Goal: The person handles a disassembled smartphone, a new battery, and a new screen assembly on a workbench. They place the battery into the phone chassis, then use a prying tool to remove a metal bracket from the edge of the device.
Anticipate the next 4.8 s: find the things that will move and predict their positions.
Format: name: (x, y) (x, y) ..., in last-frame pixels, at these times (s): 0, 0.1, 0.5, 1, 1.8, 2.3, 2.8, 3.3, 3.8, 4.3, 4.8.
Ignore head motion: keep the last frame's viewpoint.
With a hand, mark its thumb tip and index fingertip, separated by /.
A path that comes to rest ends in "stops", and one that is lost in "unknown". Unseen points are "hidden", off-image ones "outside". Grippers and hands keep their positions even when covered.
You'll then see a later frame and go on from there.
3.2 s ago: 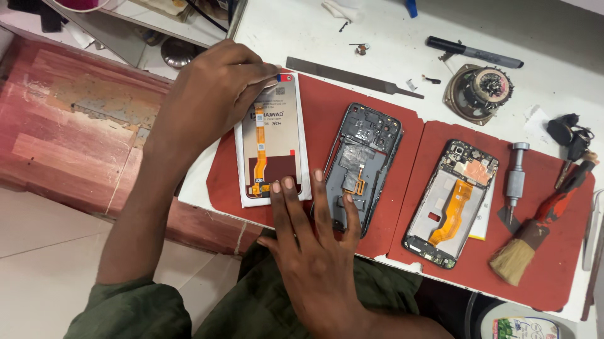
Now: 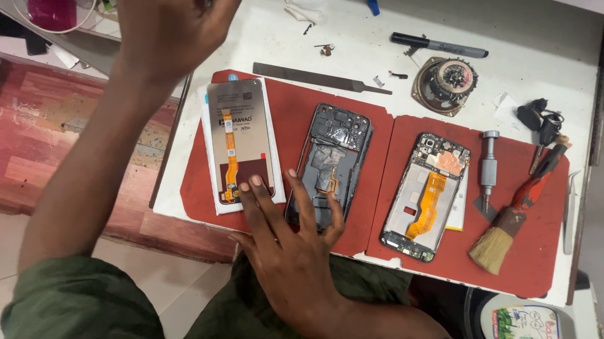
phone screen assembly with orange ribbon cable: (241, 141) (241, 141) (239, 140) (241, 141) (225, 144) (224, 146) (227, 143) (229, 143) (236, 139) stops
right hand: (238, 238)/(249, 191) (241, 236)/(243, 193) (234, 239)/(238, 192) (229, 242)/(241, 175) (236, 261)/(258, 191) (218, 250)/(225, 193) (227, 240)/(248, 172) (238, 234)/(249, 167) (239, 239)/(265, 169) (264, 267)/(276, 221) (454, 206)/(462, 201)

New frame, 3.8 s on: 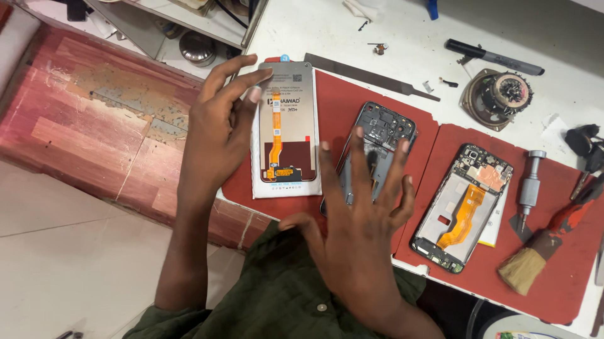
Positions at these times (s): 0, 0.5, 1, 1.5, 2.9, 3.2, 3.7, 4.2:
left hand: (264, 94)/(268, 73) (246, 75)/(241, 65) (245, 71)/(252, 86) (259, 68)/(260, 82) (266, 71)/(264, 82) (262, 78)/(263, 87) (452, 301)/(468, 280) (444, 289)/(466, 269)
right hand: (284, 216)/(320, 152) (306, 246)/(326, 204) (506, 214)/(515, 210) (515, 207)/(551, 184) (477, 187)/(520, 160) (486, 200)/(529, 178) (466, 194)/(491, 160) (469, 191)/(488, 152)

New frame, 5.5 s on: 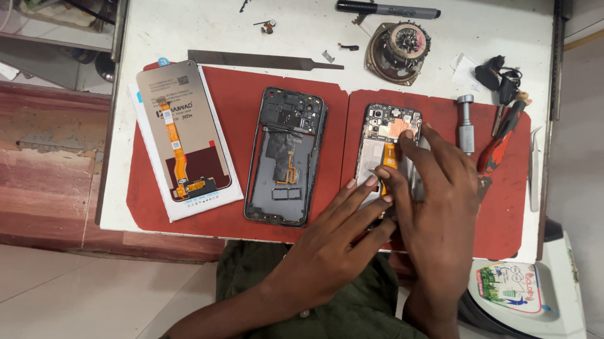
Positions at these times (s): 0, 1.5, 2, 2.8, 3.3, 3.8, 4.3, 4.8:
phone midframe with circuit board and orange cable: (387, 168) (367, 168) (369, 167) (373, 162) (371, 156) stops
silver phone battery with yellow edges: (417, 163) (417, 163) (425, 182) (475, 191) (381, 236) (351, 238) (352, 233) (346, 217)
left hand: (371, 246)/(388, 219) (349, 232)/(362, 210) (349, 233)/(364, 211) (366, 235)/(375, 208) (319, 223)/(344, 208) (317, 252)/(332, 239) (324, 251)/(335, 235) (319, 238)/(329, 215)
right hand: (386, 168)/(406, 139) (403, 191)/(432, 127) (392, 217)/(425, 140) (525, 174)/(524, 175) (420, 206)/(431, 201) (427, 231)/(413, 218) (419, 225)/(408, 222) (396, 222)/(396, 204)

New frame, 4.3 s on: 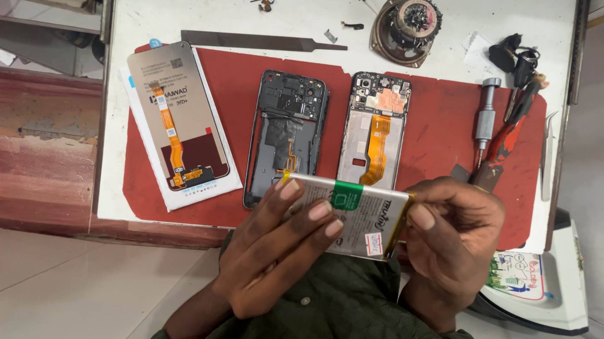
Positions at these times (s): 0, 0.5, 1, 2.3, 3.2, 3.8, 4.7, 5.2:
silver phone battery with yellow edges: (347, 217) (340, 200) (358, 217) (369, 223) (360, 203) (359, 220) (367, 220) (300, 114)
left hand: (323, 236)/(334, 220) (318, 223)/(328, 199) (310, 219)/(324, 197) (361, 242)/(362, 213) (347, 226)/(353, 193) (346, 218)/(380, 158) (347, 241)/(397, 178) (324, 138)/(289, 54)
right hand: (424, 209)/(413, 207) (400, 206)/(400, 188) (419, 200)/(418, 178) (410, 206)/(410, 206) (432, 181)/(400, 182) (422, 193)/(390, 186) (412, 186)/(409, 176) (438, 148)/(446, 124)

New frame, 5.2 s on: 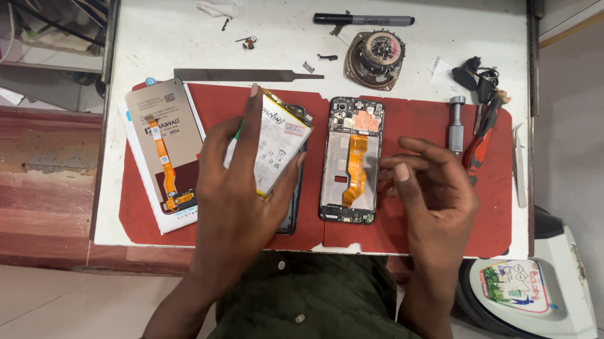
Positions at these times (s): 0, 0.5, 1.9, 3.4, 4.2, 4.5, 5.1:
silver phone battery with yellow edges: (271, 143) (261, 124) (267, 127) (267, 133) stops
left hand: (296, 163)/(256, 94) (282, 150)/(252, 74) (297, 131)/(248, 59) (294, 181)/(292, 161) (300, 192)/(287, 183) (301, 195)/(290, 187) (308, 200)/(289, 183)
right hand: (402, 165)/(408, 143) (386, 165)/(393, 143) (382, 167)/(389, 145) (378, 168)/(383, 150) stops

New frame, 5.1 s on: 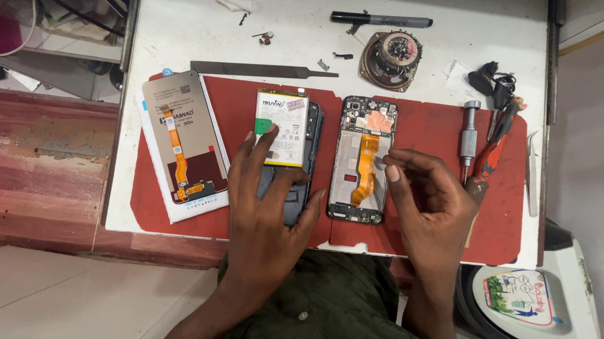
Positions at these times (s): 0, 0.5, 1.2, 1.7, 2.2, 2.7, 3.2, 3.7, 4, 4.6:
phone midframe with circuit board and orange cable: (362, 160) (362, 160) (365, 161) (379, 162) (337, 192) (345, 190) (348, 192) (357, 190) stops
small dark metal prying blade: hidden hidden hidden (447, 192) (447, 192) (447, 192) (447, 205) (420, 202) (398, 200) (382, 193)
left hand: (319, 196)/(302, 178) (327, 205)/(314, 184) (344, 229)/(351, 203) (350, 212)/(345, 169) (305, 141)/(359, 111) (321, 145)/(341, 140) (334, 147)/(350, 151) (364, 151)/(367, 150) stops
right hand: (391, 168)/(397, 153) (399, 166)/(403, 149) (376, 200)/(386, 185) (397, 219)/(413, 210) (370, 263)/(398, 233) (431, 205)/(448, 195) (446, 216)/(451, 202) (429, 201)/(439, 194) (402, 198)/(418, 181) (392, 192)/(398, 182)

